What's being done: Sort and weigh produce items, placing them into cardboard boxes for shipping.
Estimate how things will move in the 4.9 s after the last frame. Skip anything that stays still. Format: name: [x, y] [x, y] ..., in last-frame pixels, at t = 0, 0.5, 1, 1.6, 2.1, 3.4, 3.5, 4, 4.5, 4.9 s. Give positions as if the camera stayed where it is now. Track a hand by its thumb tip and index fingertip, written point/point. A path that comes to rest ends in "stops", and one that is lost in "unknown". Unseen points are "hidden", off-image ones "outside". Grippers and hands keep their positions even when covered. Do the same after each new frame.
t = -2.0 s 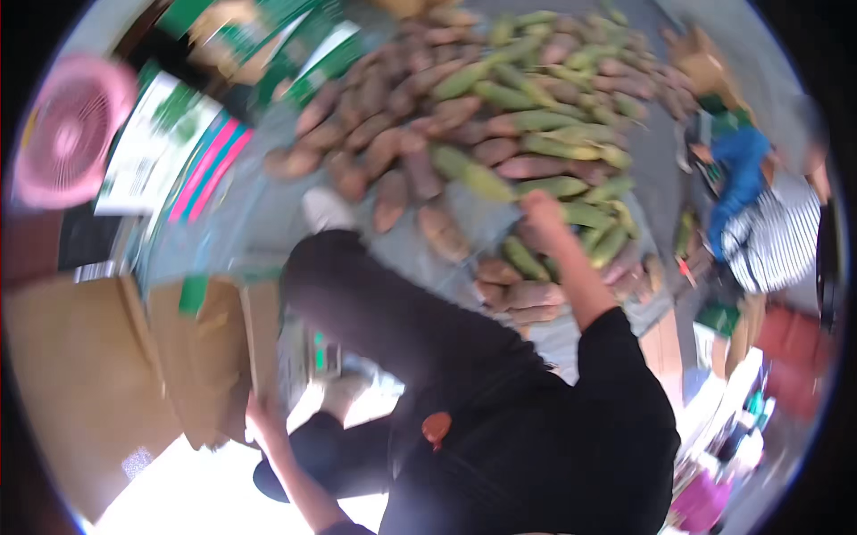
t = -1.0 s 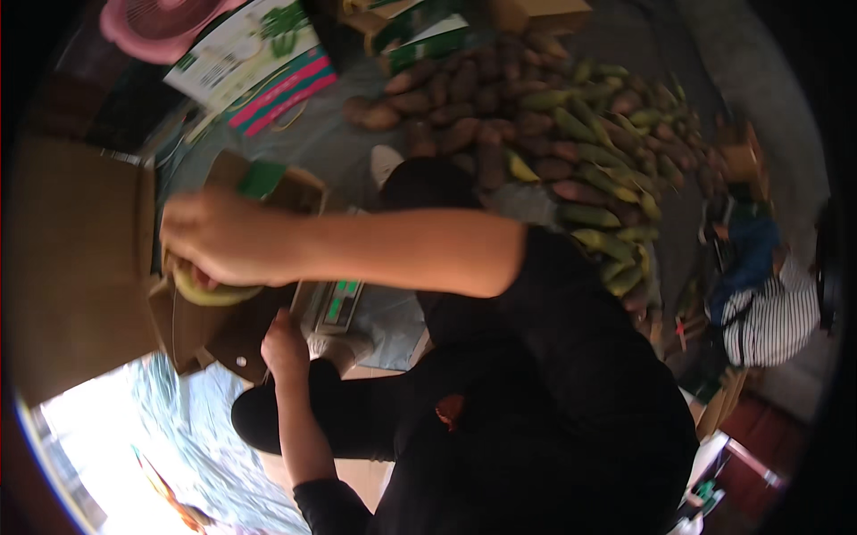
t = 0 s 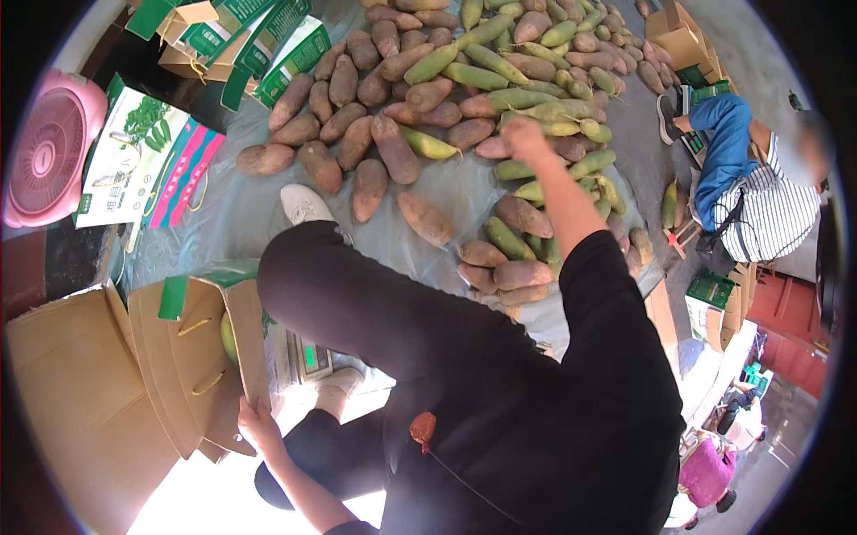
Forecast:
yellow-green radish: [428, 143] [428, 143] [426, 149] [423, 119] [156, 331] hidden hidden hidden hidden hidden
curved green radish: [536, 191] [536, 191] [536, 191] [536, 191] [536, 191] [536, 191] [536, 191] [536, 191] [567, 190] [564, 188]
left hand: [257, 403]/[252, 403] [258, 406]/[255, 406] [258, 401]/[255, 400] [265, 394]/[260, 389] [261, 396]/[259, 391] [253, 395]/[240, 387] stops
right hand: [500, 130]/[499, 132] [461, 162]/[466, 155] [470, 160]/[469, 157] [462, 73]/[452, 69] [124, 299]/[120, 302] [525, 209]/[528, 212] [525, 208]/[528, 211] [600, 175]/[602, 166] [546, 197]/[539, 186] [531, 194]/[524, 184]

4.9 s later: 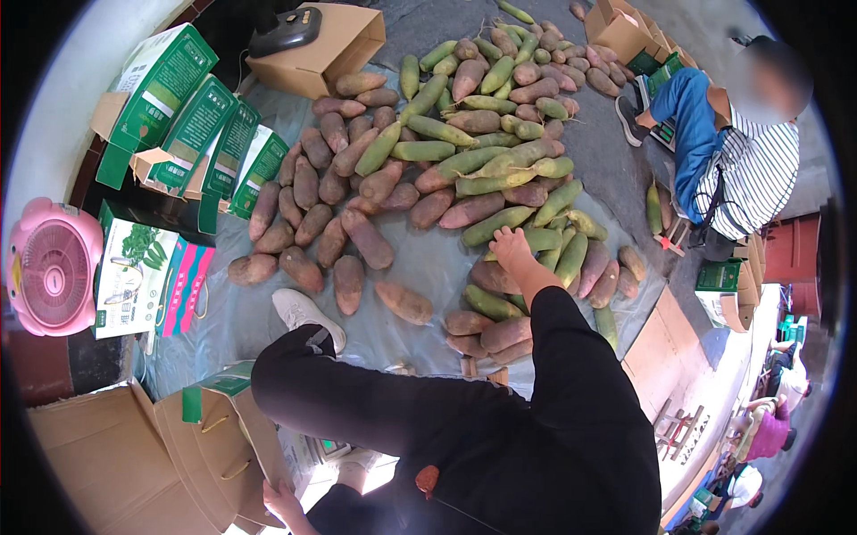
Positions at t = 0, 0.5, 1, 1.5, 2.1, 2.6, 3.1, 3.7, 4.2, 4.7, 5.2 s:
curved green radish: [536, 239] [539, 238] [441, 207] [181, 311] [248, 434] [248, 434] hidden hidden hidden hidden hidden
right hand: [504, 256]/[495, 247] [511, 258]/[498, 244] [439, 211]/[448, 183] [173, 376]/[136, 340] [214, 441]/[206, 422] [453, 238]/[452, 224] [501, 220]/[504, 209] [467, 281]/[469, 274] [463, 271]/[465, 268] [466, 199]/[465, 191] [479, 200]/[480, 198]

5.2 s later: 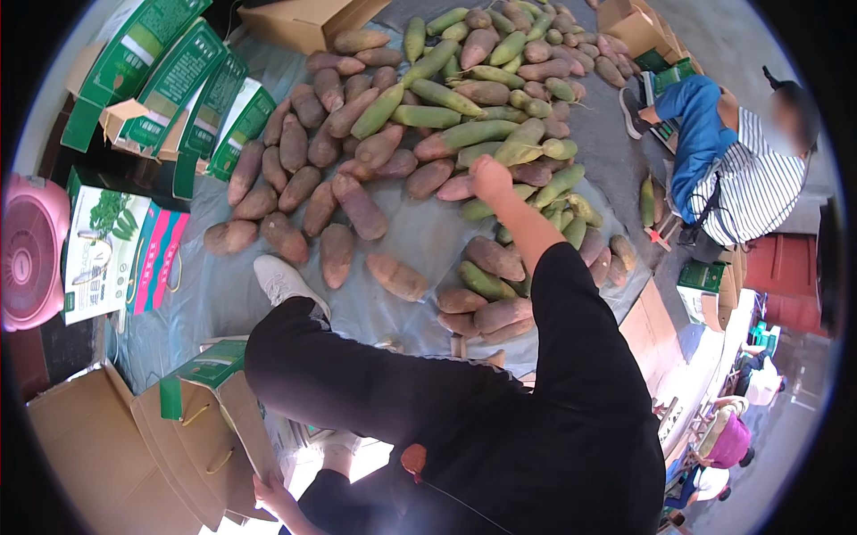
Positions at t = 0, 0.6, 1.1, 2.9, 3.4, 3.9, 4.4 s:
cardboard gift box with rope handles: [208, 428] [201, 434] [204, 441] [209, 450] [206, 447] stops
pale green radish: [520, 140] [531, 151] [429, 249] hidden hidden hidden hidden
pinkish purple radish: [502, 314] [502, 314] [502, 314] [502, 314] [502, 314] [503, 311] [434, 323]
left hand: [269, 475]/[256, 472] [270, 471]/[258, 464] [273, 473]/[264, 467] [248, 493]/[243, 486] stops
right hand: [477, 173]/[477, 171] [496, 143]/[502, 157] [432, 221]/[442, 233] [474, 223]/[477, 220] [545, 275]/[542, 270] [523, 289]/[527, 290] [508, 256]/[505, 253]

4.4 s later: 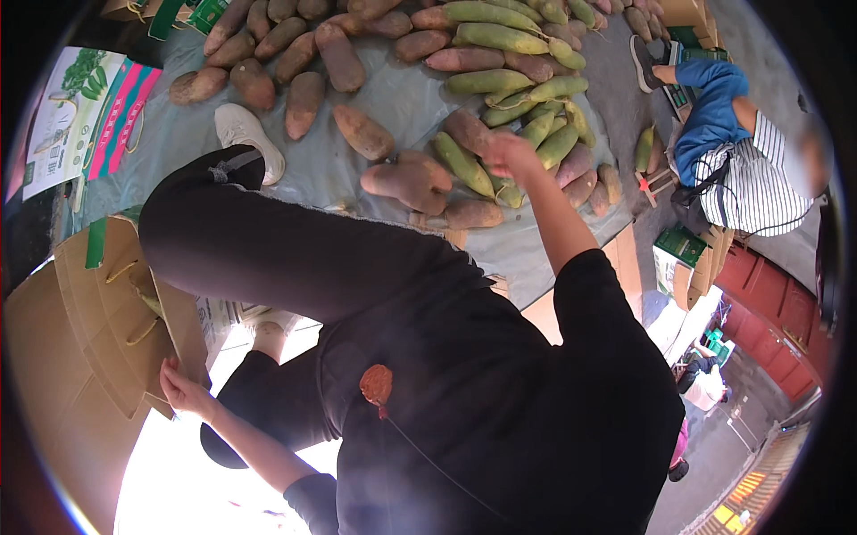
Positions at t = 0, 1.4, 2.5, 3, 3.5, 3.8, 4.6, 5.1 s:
slender green radish: [488, 168] [488, 168] [487, 188] [396, 99] [396, 99] [396, 99] [396, 99] [377, 105]
pinkish purple radish: [396, 181] [376, 191] stops
brownish purple radish: [469, 131] [383, 39] stops
right hand: [489, 135]/[485, 135] [492, 192]/[496, 191] [484, 204]/[491, 196] [448, 140]/[454, 133] [441, 153]/[443, 148] [436, 148]/[439, 145] [426, 145]/[428, 145] [411, 137]/[410, 138]

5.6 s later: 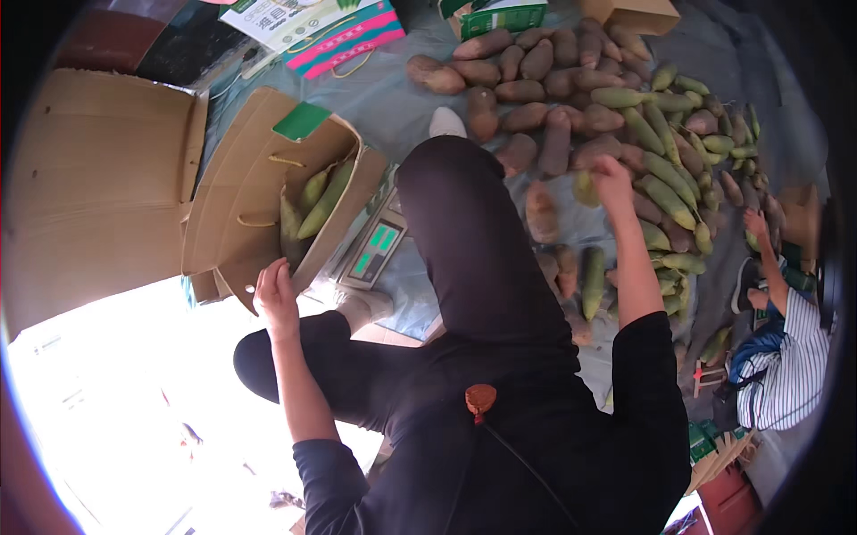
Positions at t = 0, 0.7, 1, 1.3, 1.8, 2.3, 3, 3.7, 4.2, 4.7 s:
cardboard gift box with rope handles: [279, 198] [269, 204] [271, 194] [270, 191] [270, 191] [261, 192] [262, 196] [264, 193] [278, 194] [280, 195]
slender green radish: [587, 187] [262, 160] [317, 187] stops
left hand: [280, 270]/[281, 263] [276, 264]/[277, 258] [278, 264]/[279, 257] [282, 261]/[281, 256] [285, 261]/[286, 256] [282, 264]/[279, 258] [285, 269]/[280, 263] [290, 270]/[282, 261] [316, 279]/[304, 250] [299, 280]/[287, 249]
right hand: [592, 174]/[589, 165] [287, 143]/[281, 143] [583, 131]/[582, 124] [673, 225]/[687, 219] [586, 244]/[586, 242] [541, 266]/[537, 266] [544, 262]/[539, 262] [662, 281]/[668, 276] [546, 270]/[544, 276] [574, 272]/[571, 273]

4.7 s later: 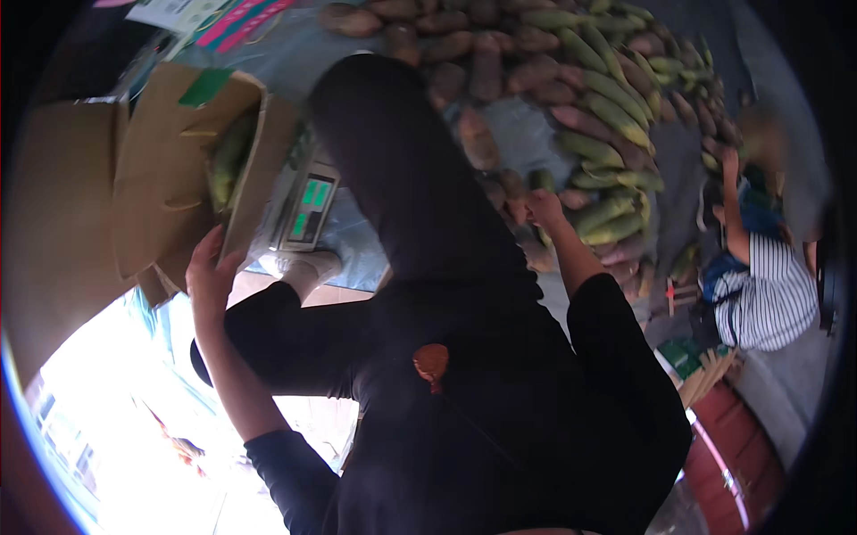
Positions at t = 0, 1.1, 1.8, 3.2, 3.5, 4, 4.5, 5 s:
cardboard gift box with rope handles: [201, 174] [193, 180] [184, 173] [186, 175] [199, 173] [195, 180] [187, 188] [198, 193]
left hand: [236, 256]/[218, 228] [239, 249]/[223, 225] [238, 230]/[225, 209] [237, 235]/[228, 220] [249, 232]/[237, 215] [254, 217]/[242, 202] [232, 228]/[229, 216] [228, 256]/[228, 245]
right hand: [528, 200]/[525, 201] [536, 226]/[532, 229] [588, 230]/[591, 229] [547, 222]/[557, 217] [538, 214]/[558, 203] [534, 214]/[551, 202] [538, 214]/[548, 210] [550, 206]/[557, 203]

